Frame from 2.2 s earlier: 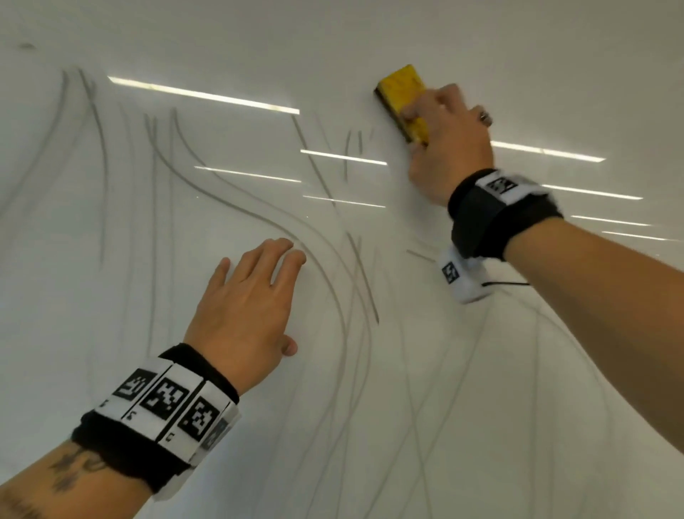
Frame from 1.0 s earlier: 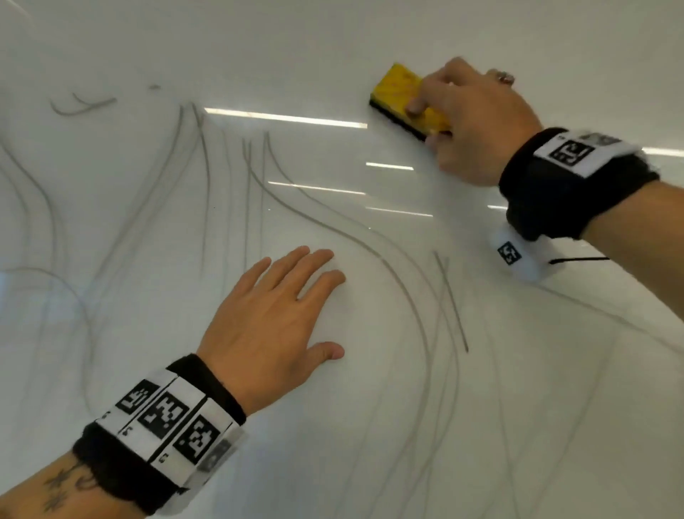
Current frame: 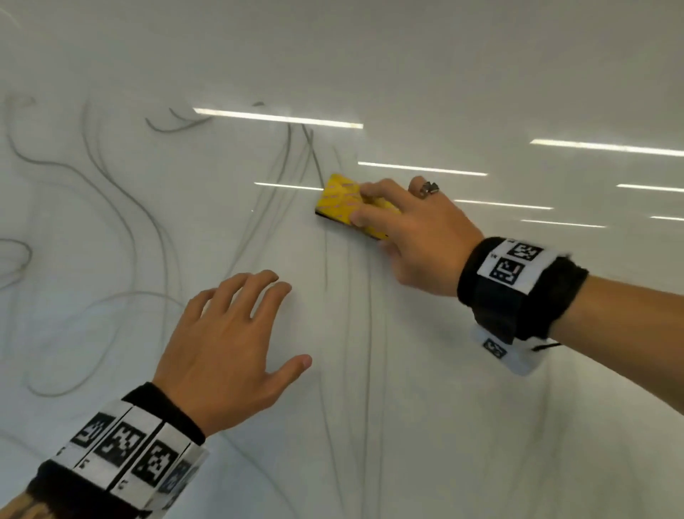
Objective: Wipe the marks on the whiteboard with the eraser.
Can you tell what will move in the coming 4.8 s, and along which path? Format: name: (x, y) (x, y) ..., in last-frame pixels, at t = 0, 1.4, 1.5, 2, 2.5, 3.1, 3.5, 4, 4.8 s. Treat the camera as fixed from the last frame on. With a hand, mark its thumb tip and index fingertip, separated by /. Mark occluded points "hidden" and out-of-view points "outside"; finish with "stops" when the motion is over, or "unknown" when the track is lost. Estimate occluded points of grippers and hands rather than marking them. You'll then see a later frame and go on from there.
yellow whiteboard eraser: (353, 207) (279, 110) (331, 55) (257, 67) (211, 78) (112, 118) (144, 64) (96, 48) outside
left hand: (311, 360)/(282, 297) (206, 387)/(186, 330) (181, 394)/(162, 336) (156, 379)/(132, 325) (91, 378)/(77, 314) outside outside/(9, 339) outside/(14, 336) outside
right hand: (394, 244)/(360, 219) (309, 149)/(273, 110) (341, 91)/(336, 59) (273, 106)/(264, 77) (230, 120)/(221, 93) (121, 163)/(113, 123) (144, 102)/(150, 74) (104, 90)/(107, 61) (24, 102)/(8, 75)

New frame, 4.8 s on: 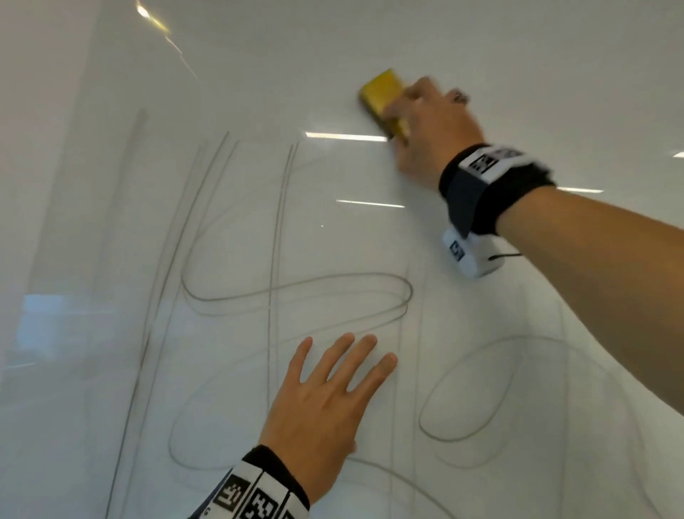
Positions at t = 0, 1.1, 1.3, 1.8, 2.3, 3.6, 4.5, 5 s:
yellow whiteboard eraser: (388, 104) (278, 128) (209, 226) (191, 206) (148, 205) (138, 150) (157, 125) (127, 181)
left hand: (348, 452)/(389, 355) (228, 414)/(224, 324) (230, 410)/(226, 322) (127, 385)/(108, 300) (121, 397)/(117, 310) (127, 176)/(134, 149) (140, 149)/(151, 126) (110, 208)/(121, 184)
right hand: (401, 142)/(385, 117) (300, 163)/(283, 142) (248, 257)/(221, 236) (221, 237)/(195, 215) (178, 237)/(152, 213) (271, 210)/(271, 175) (255, 210)/(267, 169) (259, 214)/(263, 182)

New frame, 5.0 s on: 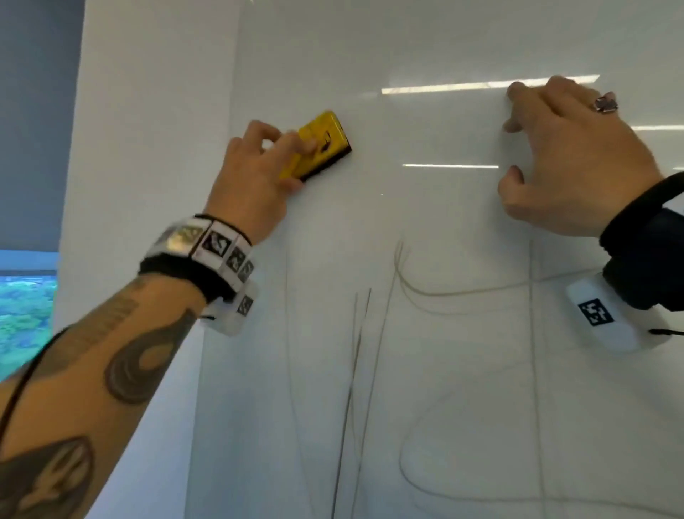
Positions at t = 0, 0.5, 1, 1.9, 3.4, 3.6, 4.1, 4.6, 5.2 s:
yellow whiteboard eraser: (314, 148) (316, 258) (391, 339) (317, 432) (447, 418) (522, 226) (583, 256) outside outside
left hand: (294, 183)/(308, 152) (287, 290)/(311, 260) (355, 361)/(395, 343) (307, 462)/(322, 434) (413, 451)/(451, 426) (480, 264)/(511, 226) (542, 295)/(576, 256) (632, 406)/outside outside
right hand: (513, 178)/(518, 131) (508, 184)/(509, 141) (537, 293)/(528, 287) (506, 511)/(498, 503) outside/(596, 425) outside/(612, 436) outside/(655, 460) outside outside

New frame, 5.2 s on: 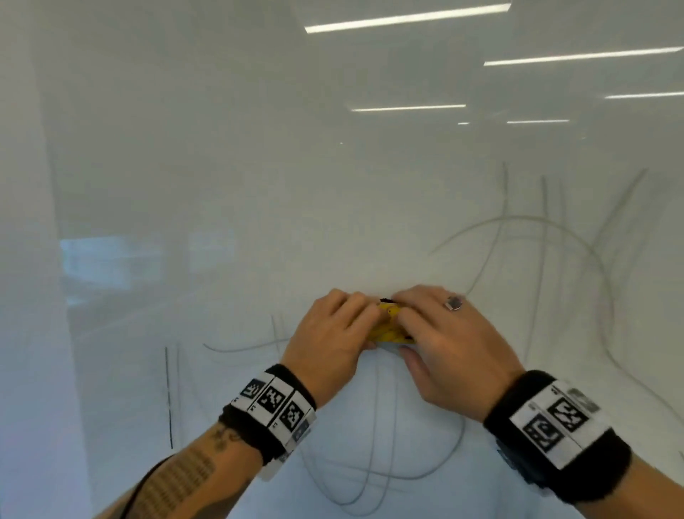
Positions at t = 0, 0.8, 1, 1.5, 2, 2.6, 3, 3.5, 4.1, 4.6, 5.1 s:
yellow whiteboard eraser: (389, 323) (412, 297) (571, 82) (627, 140) (582, 261) outside (646, 401) (666, 293) outside outside outside
left hand: (370, 335)/(382, 314) (347, 188)/(350, 121) (347, 188)/(350, 119) (346, 190)/(351, 122) (505, 188)/(579, 114) (556, 201)/(655, 104) (575, 206)/(649, 114) (568, 196)/(659, 87) (577, 195)/(576, 74) (573, 198)/(553, 100) (576, 198)/(561, 101)
right hand: (410, 347)/(400, 320) (452, 317)/(422, 290) (575, 126)/(583, 83) (619, 181)/(634, 138) (608, 288)/(599, 254) outside outside/(659, 400) outside outside outside outside

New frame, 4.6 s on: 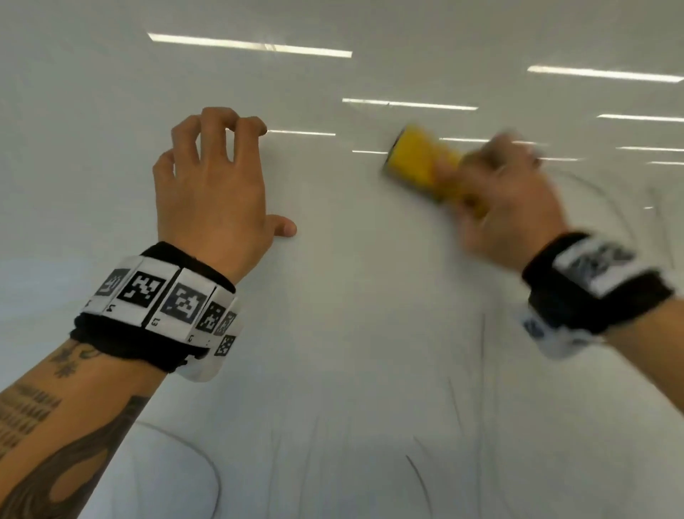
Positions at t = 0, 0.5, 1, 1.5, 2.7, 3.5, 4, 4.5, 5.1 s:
yellow whiteboard eraser: (433, 171) (378, 135) (574, 114) (532, 248) (633, 279) outside outside outside outside
left hand: (294, 231)/(251, 136) (297, 231)/(260, 137) (298, 223)/(307, 136) (441, 189)/(471, 137) (526, 219)/(538, 166) (527, 224)/(539, 170) (669, 192)/outside outside outside
right hand: (453, 194)/(442, 159) (408, 163)/(383, 126) (583, 148)/(588, 98) (557, 269)/(549, 236) (644, 300)/(652, 268) outside outside outside outside

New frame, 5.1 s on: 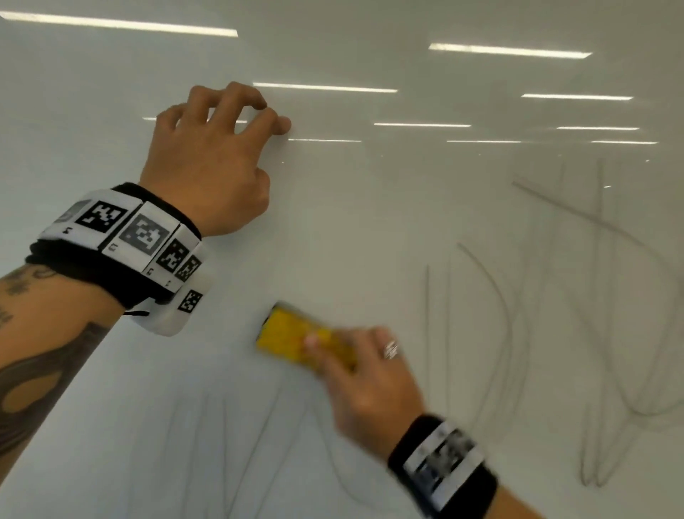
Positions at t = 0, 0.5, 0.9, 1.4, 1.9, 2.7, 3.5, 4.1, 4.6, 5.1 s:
yellow whiteboard eraser: (303, 340) (370, 325) (617, 165) (566, 240) (463, 359) (671, 175) (556, 297) (646, 249) outside outside
left hand: (249, 169)/(274, 122) (259, 175)/(278, 128) (274, 161)/(281, 116) (436, 172)/(469, 128) (472, 171)/(503, 129) (472, 176)/(498, 137) (497, 170)/(507, 132) (544, 198)/(592, 127) (547, 195)/(604, 128) (538, 198)/(592, 132)
right hand: (329, 361)/(317, 330) (384, 349)/(381, 314) (594, 182)/(626, 159) (561, 267)/(577, 232) (490, 367)/(474, 345) (651, 198)/(676, 170) (569, 316)/(567, 288) (653, 271)/(663, 240) outside outside

